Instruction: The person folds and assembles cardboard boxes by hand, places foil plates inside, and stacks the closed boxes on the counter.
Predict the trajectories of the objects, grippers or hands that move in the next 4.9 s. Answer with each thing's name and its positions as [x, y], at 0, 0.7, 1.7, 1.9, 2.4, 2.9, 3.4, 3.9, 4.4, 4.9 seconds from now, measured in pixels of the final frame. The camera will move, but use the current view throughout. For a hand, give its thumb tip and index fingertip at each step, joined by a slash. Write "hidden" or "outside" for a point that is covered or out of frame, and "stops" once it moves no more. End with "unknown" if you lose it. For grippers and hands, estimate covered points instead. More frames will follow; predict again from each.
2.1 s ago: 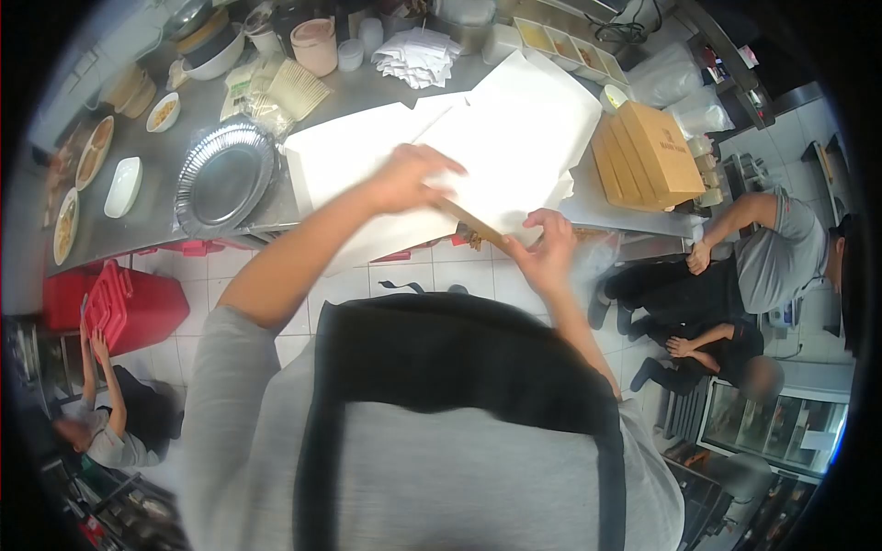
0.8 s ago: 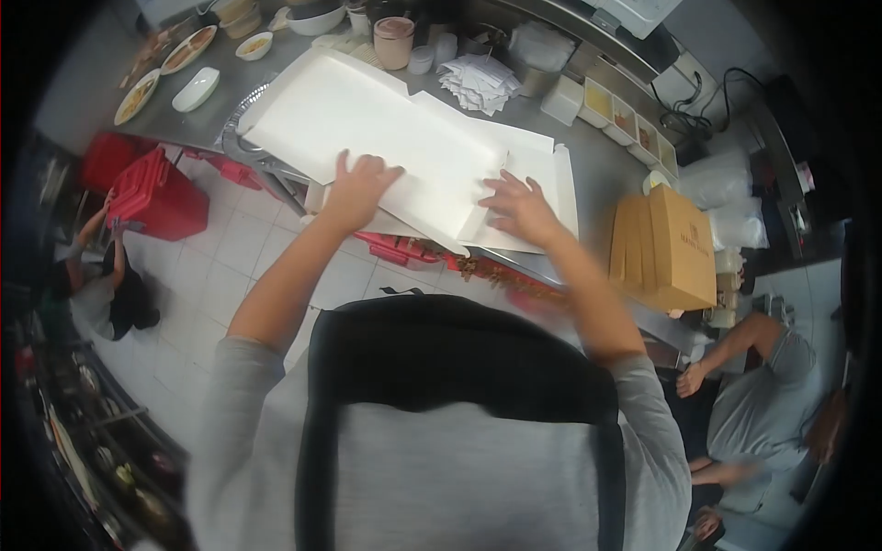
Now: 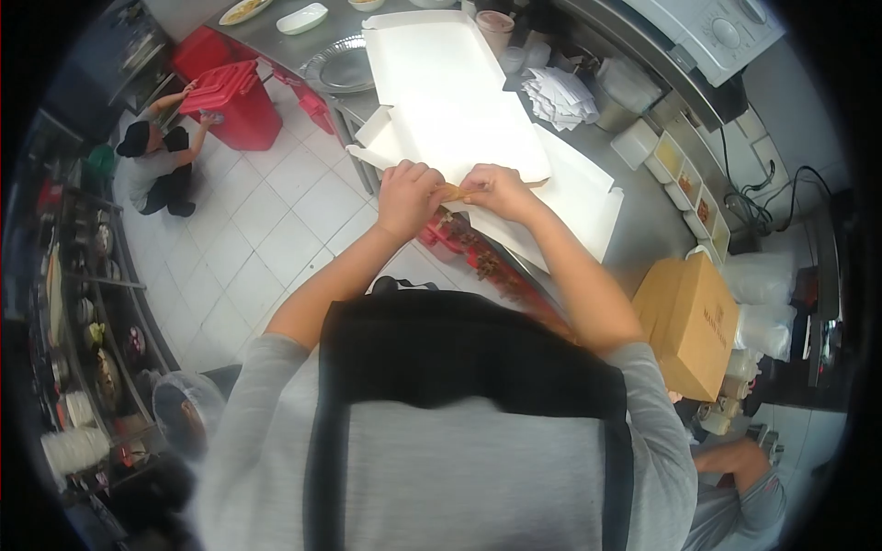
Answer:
brown cardboard box with white inside: [448, 103] [445, 102] [491, 134] [494, 117] [498, 106] [493, 121] [492, 127] stops
left hand: [444, 193]/[438, 187] [441, 195]/[448, 182] [371, 126]/[380, 127] [388, 125]/[392, 122] [408, 131]/[412, 125] [379, 136]/[379, 132] [388, 119]/[385, 116] [389, 126]/[393, 111] [342, 94]/[350, 83] [344, 70]/[345, 66]
right hand: [468, 202]/[465, 191] [466, 185]/[449, 167] [446, 186]/[442, 169] [406, 165]/[411, 137] [432, 145]/[442, 142] [426, 146]/[428, 144] [415, 137]/[414, 135] [415, 150]/[423, 143] [460, 171]/[468, 157] [474, 190]/[482, 178]

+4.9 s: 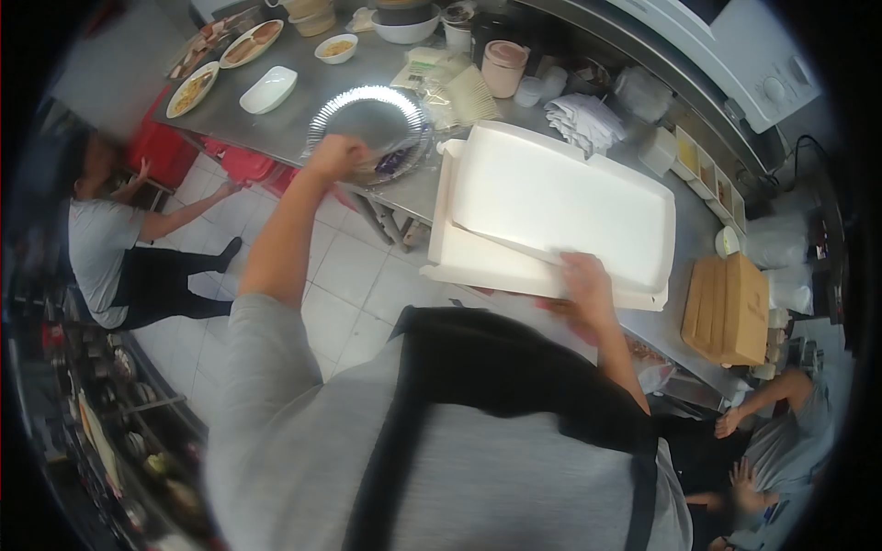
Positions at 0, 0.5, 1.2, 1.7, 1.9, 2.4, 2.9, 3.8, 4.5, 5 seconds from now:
brown cardboard box with white inside: [565, 204] [549, 157] [546, 200] [548, 191] [548, 189] [504, 152] [545, 184] [552, 234] [605, 200] [607, 207]
round silver foil plate: [368, 134] [553, 81] [615, 211] [598, 235] [599, 229] [520, 222] [527, 254] [537, 265] hidden hidden
left hand: [361, 153]/[359, 146] [520, 70]/[517, 61] [595, 255]/[606, 253] [506, 217]/[456, 208] [494, 211]/[435, 201] [431, 113]/[415, 82] [491, 141]/[483, 122] [514, 197]/[506, 176] [542, 227]/[564, 164] [549, 233]/[556, 175]
right hand: [564, 273]/[566, 257] [624, 207]/[622, 208] [556, 335]/[551, 306] [635, 252]/[650, 239] [644, 242]/[665, 229] [604, 186]/[607, 172] [587, 163]/[584, 160] [599, 229]/[603, 204] [609, 263]/[640, 217] [610, 272]/[643, 221]

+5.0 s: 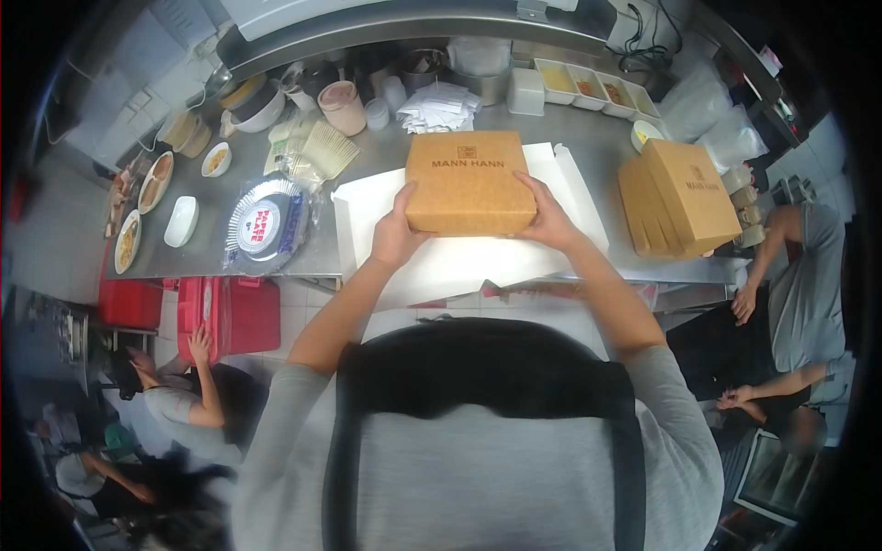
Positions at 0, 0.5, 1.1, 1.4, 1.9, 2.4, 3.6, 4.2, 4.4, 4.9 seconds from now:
brown cardboard box with white inside: [469, 182] [472, 181] [480, 180] [480, 184] [481, 186] [515, 233] [713, 191] stops
brown cardboard box with white inside: [469, 255] [469, 255] [469, 255] [469, 255] [469, 255] [469, 255] [461, 200] [452, 187] stops
left hand: [435, 233]/[411, 181] [434, 239]/[426, 196] [453, 239]/[452, 199] [453, 247]/[457, 209] [428, 162]/[412, 144] [443, 234]/[447, 228] [442, 238]/[444, 232] [470, 225]/[465, 203] [473, 220]/[475, 191] [385, 215]/[384, 195]
right hand: [510, 236]/[517, 172] [519, 242]/[537, 190] [531, 227]/[545, 213] [534, 236]/[538, 216] [519, 164]/[539, 153] [558, 261]/[546, 243] [639, 218]/[640, 213] [518, 224]/[513, 210] [475, 217]/[467, 185] [570, 201]/[567, 175]

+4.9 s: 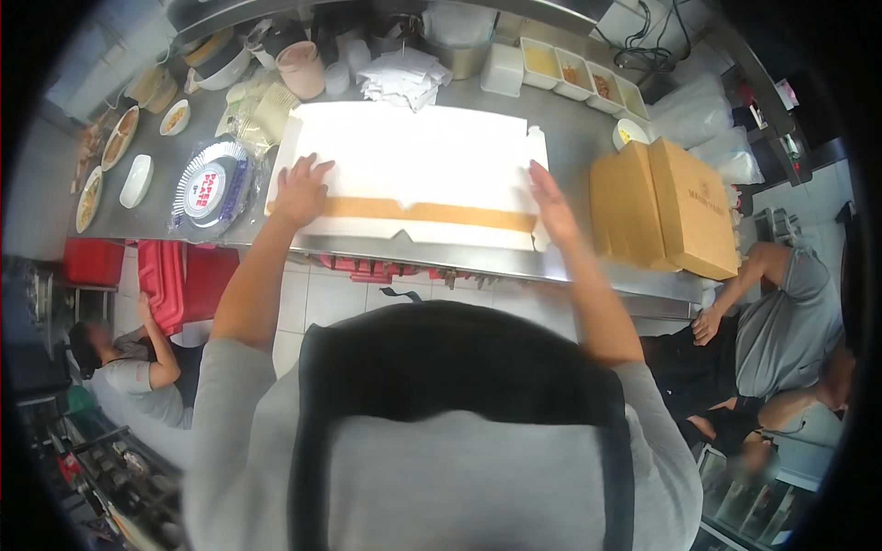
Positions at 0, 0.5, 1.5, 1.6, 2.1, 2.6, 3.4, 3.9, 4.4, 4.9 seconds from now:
brown cardboard box with white inside: [411, 165] [405, 177] [404, 180] [398, 177] [405, 193] [364, 191] [371, 197] [388, 189] [437, 199] [432, 198]
flat white cardboard box blank: [420, 236] [420, 236] [420, 236] [420, 236] [420, 236] [420, 236] [420, 236] [390, 272] [462, 262] [463, 253]
left hand: [327, 187]/[329, 165] [473, 232]/[474, 230] [483, 239]/[486, 240] [486, 240]/[489, 241] [402, 242]/[401, 217] [238, 261]/[214, 233] [294, 275]/[291, 268] [347, 283]/[348, 274] [396, 277]/[400, 274] [380, 278]/[384, 279]
right hand: [529, 192]/[531, 163] [568, 239]/[549, 222] [509, 250]/[515, 246] [504, 251]/[508, 246] [503, 227]/[507, 219] [371, 219]/[361, 214] [324, 265]/[323, 259] [355, 306]/[355, 297] [395, 299]/[402, 295] [400, 296]/[406, 298]

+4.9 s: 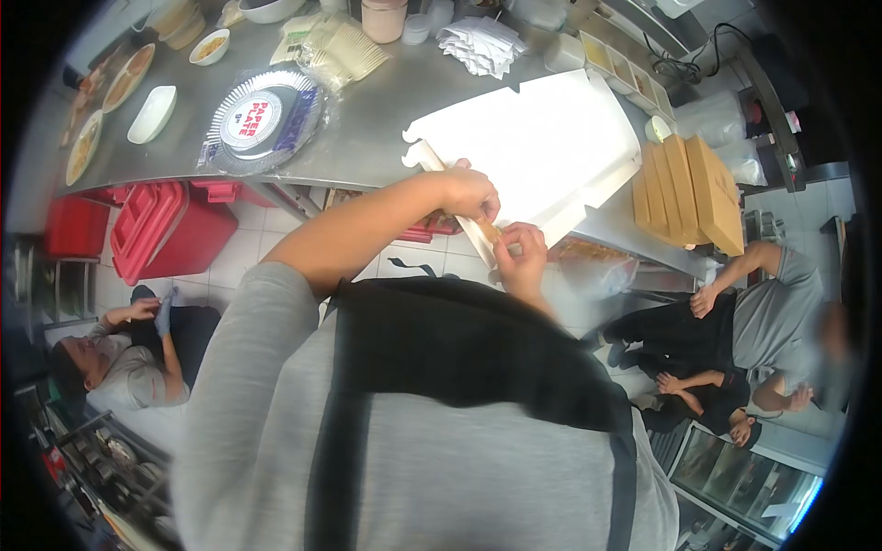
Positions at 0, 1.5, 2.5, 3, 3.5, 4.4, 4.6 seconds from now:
brown cardboard box with white inside: [531, 154] [518, 143] [632, 92] [708, 16] [498, 96] [474, 158] [473, 158]
flat white cardboard box blank: [579, 209] [579, 209] [523, 175] [510, 166] [605, 151] stops
left hand: [476, 223]/[480, 224] [480, 218]/[477, 221] [439, 234]/[446, 228] [460, 266]/[466, 244] [456, 201]/[474, 187] [478, 84]/[494, 25] [506, 59]/[517, 22]
right hand: [497, 242]/[504, 244] [488, 232]/[497, 233] [719, 203]/[720, 182] unknown

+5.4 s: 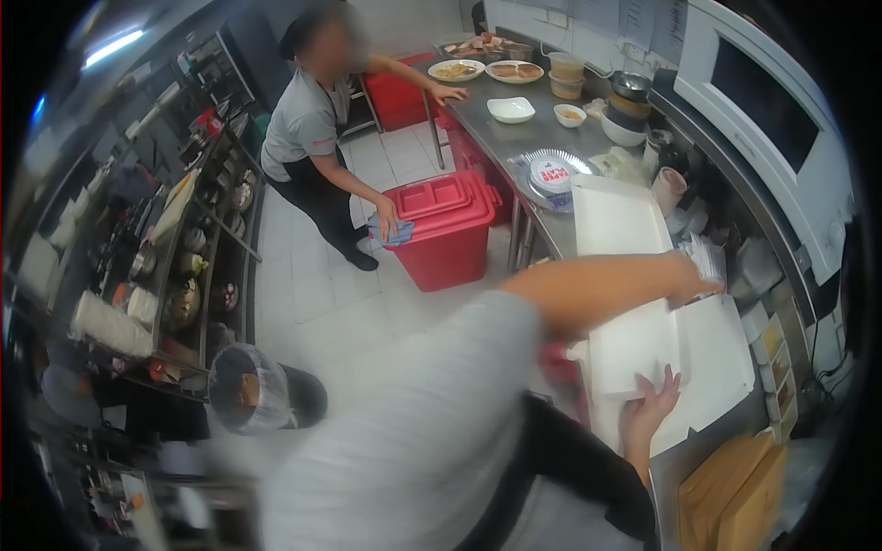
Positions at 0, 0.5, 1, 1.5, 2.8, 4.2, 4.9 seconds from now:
brown cardboard box with white inside: [627, 282] [631, 291] [637, 288] [640, 277] [631, 270] [626, 263] [663, 319]
left hand: [667, 308]/[711, 295] [583, 372]/[585, 371] [599, 370]/[613, 366] [604, 383]/[607, 378] [603, 353]/[601, 346] [606, 359]/[611, 349] [583, 389]/[606, 365]
right hand: [641, 401]/[641, 380] [603, 409]/[607, 403] [632, 399]/[633, 395] [617, 383]/[623, 383] [614, 361]/[613, 362] [622, 371]/[626, 352] [684, 413]/[692, 389]

